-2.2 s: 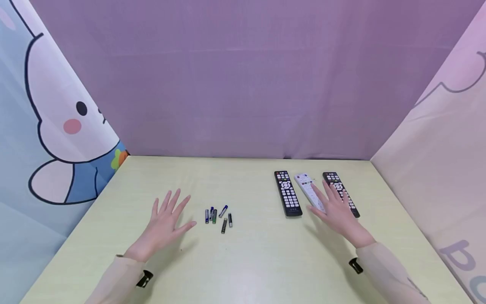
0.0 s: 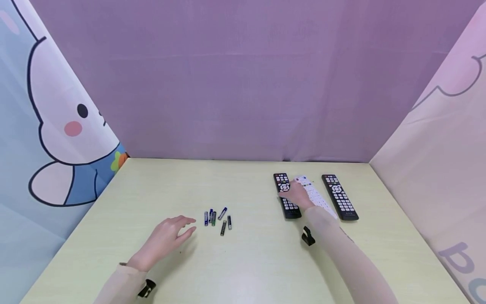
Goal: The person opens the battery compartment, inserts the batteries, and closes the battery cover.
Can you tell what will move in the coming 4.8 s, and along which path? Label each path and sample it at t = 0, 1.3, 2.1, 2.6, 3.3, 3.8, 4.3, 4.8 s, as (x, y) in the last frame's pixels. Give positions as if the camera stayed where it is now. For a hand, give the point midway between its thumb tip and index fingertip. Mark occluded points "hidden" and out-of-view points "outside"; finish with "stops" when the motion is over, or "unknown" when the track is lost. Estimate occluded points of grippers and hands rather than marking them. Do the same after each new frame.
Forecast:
black remote control: (287, 197) (288, 188) (279, 183) (277, 185) (272, 192) (272, 194) (274, 203) (279, 208)
black battery cover: hidden hidden hidden hidden (258, 213) (257, 217) (258, 225) (263, 230)
left hand: (193, 226) (197, 225) (212, 223) (227, 217) (252, 217) (253, 222) (255, 231) (259, 236)
right hand: (282, 191) (286, 182) (282, 178) (280, 179) (275, 185) (276, 183) (294, 167) (303, 166)

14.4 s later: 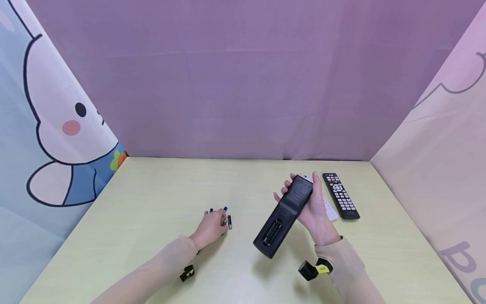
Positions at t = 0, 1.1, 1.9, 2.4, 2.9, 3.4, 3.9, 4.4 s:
black and gold battery: (223, 222) (230, 220) (240, 218) (253, 223) (260, 223) (264, 227) (266, 228) (267, 230)
left hand: (224, 225) (229, 218) (240, 213) (252, 218) (261, 222) (265, 226) (266, 228) (269, 228)

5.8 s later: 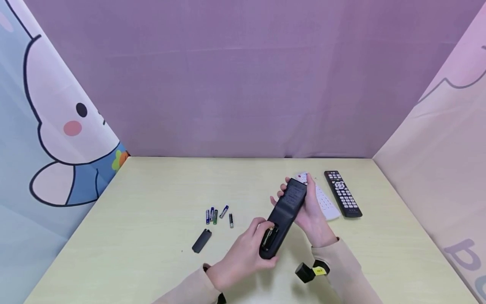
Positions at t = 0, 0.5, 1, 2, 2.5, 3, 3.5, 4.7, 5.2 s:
left hand: (275, 241) (274, 241) (275, 238) (269, 234) (267, 237) (249, 236) (228, 221) (216, 216) (217, 219)

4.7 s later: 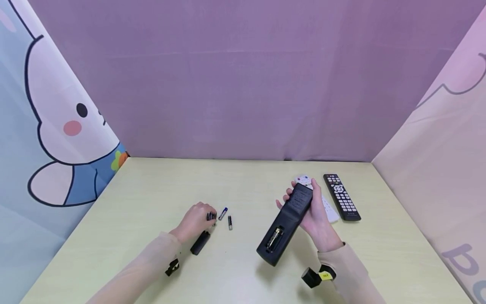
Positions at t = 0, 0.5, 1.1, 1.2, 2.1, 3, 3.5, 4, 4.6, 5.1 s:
green battery: (214, 218) (215, 218) (217, 216) (217, 216) (218, 212) (240, 224) (251, 229) (261, 237) (262, 242) (263, 242)
left hand: (214, 218) (216, 221) (214, 219) (214, 219) (218, 211) (239, 221) (251, 229) (261, 236) (264, 239) (266, 241)

